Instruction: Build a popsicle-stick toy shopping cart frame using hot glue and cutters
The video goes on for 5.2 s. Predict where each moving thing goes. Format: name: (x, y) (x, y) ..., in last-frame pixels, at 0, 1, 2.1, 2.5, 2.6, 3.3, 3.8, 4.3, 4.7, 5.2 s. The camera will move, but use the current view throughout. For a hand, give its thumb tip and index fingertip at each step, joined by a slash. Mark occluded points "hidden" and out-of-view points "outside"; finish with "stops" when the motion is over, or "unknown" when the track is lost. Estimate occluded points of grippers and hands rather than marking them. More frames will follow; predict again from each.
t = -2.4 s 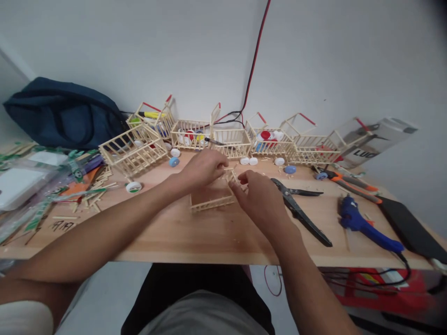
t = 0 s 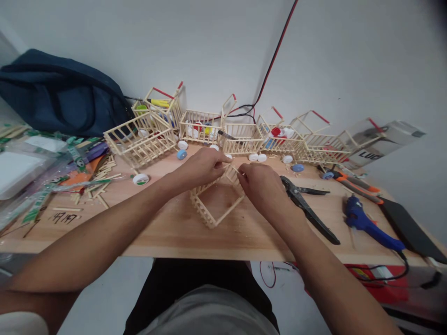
left hand: (222, 168)/(231, 164) (222, 178)/(230, 172) (221, 179)/(225, 178) (219, 180)/(223, 179) (219, 180)/(222, 179) (223, 180)/(226, 179) (222, 180)/(225, 181) (222, 182)/(225, 183) stops

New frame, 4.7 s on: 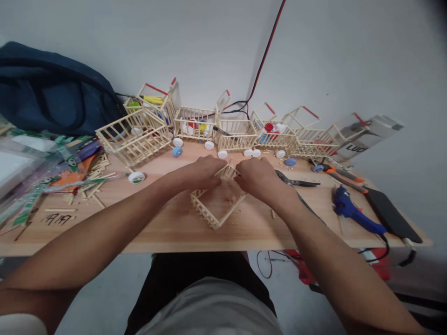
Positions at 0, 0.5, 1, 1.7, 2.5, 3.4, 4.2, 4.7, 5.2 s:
unfinished wooden stick cart frame: (219, 196) (220, 197) (226, 201) (231, 198) stops
left hand: (218, 177)/(221, 177) (218, 179)/(220, 178) (226, 170)/(216, 176) stops

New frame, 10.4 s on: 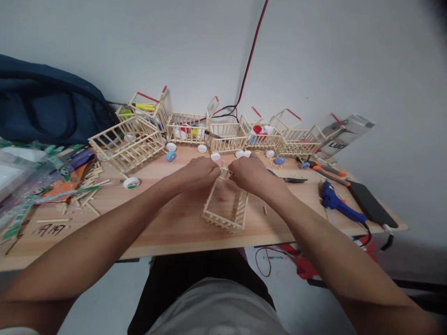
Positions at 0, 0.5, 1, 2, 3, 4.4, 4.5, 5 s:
unfinished wooden stick cart frame: (226, 200) (226, 201) (226, 200) (225, 200) (226, 200) (229, 197) (231, 194) (260, 187)
left hand: (216, 171)/(209, 181) (216, 171)/(210, 180) (216, 171)/(209, 180) (217, 171)/(210, 181) (217, 171)/(209, 181) (216, 160)/(211, 176) (216, 158)/(214, 173) (217, 155)/(225, 163)
right hand: (234, 174)/(235, 175) (234, 174)/(235, 175) (235, 174)/(235, 175) (235, 174)/(235, 174) (236, 173)/(235, 175) (233, 172)/(234, 172) (235, 170)/(236, 170) (252, 160)/(256, 163)

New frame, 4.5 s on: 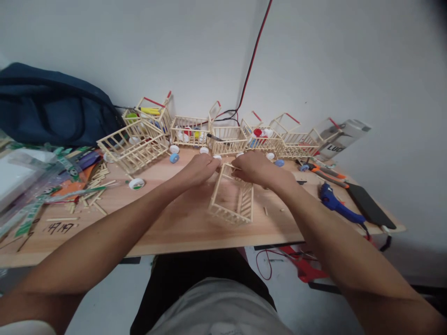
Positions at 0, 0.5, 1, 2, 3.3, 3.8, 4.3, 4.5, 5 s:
unfinished wooden stick cart frame: (233, 195) (260, 187) (275, 182) (227, 196) stops
left hand: (218, 160)/(216, 175) (220, 157)/(227, 165) (236, 176)/(239, 179) (214, 166)/(210, 162) (219, 185)/(210, 164) (213, 188)/(211, 166) (214, 188)/(212, 165) (215, 188)/(213, 164) (215, 188)/(218, 163)
right hand: (236, 171)/(237, 171) (253, 162)/(257, 164) (265, 154)/(269, 158) (227, 174)/(227, 172) (243, 170)/(235, 171) (238, 167)/(233, 177) (238, 166)/(231, 176) (240, 166)/(230, 173) (243, 166)/(232, 170)

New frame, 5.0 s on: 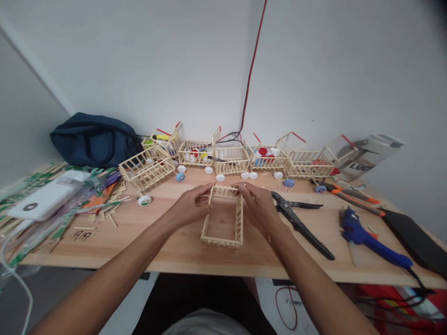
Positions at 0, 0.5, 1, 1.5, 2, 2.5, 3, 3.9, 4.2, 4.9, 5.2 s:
unfinished wooden stick cart frame: (223, 217) (225, 215) (225, 211) (226, 209) (230, 209) (231, 199) (231, 197) (231, 201) (230, 200) (225, 201) (225, 201)
left hand: (212, 209)/(217, 183) (215, 205)/(219, 181) (218, 201)/(220, 183) (220, 198)/(219, 179) (219, 204)/(219, 175) (222, 212)/(218, 170) (221, 213)/(218, 174) (218, 200)/(219, 177) (216, 186)/(221, 171) (214, 181)/(216, 173) (215, 178)/(216, 174)
right hand: (240, 187)/(231, 190) (242, 185)/(232, 188) (245, 183)/(238, 192) (248, 182)/(238, 183) (255, 186)/(242, 179) (261, 197)/(241, 172) (256, 198)/(241, 178) (251, 188)/(237, 177) (248, 175)/(235, 167) (241, 172)/(230, 172) (242, 173)/(231, 171)

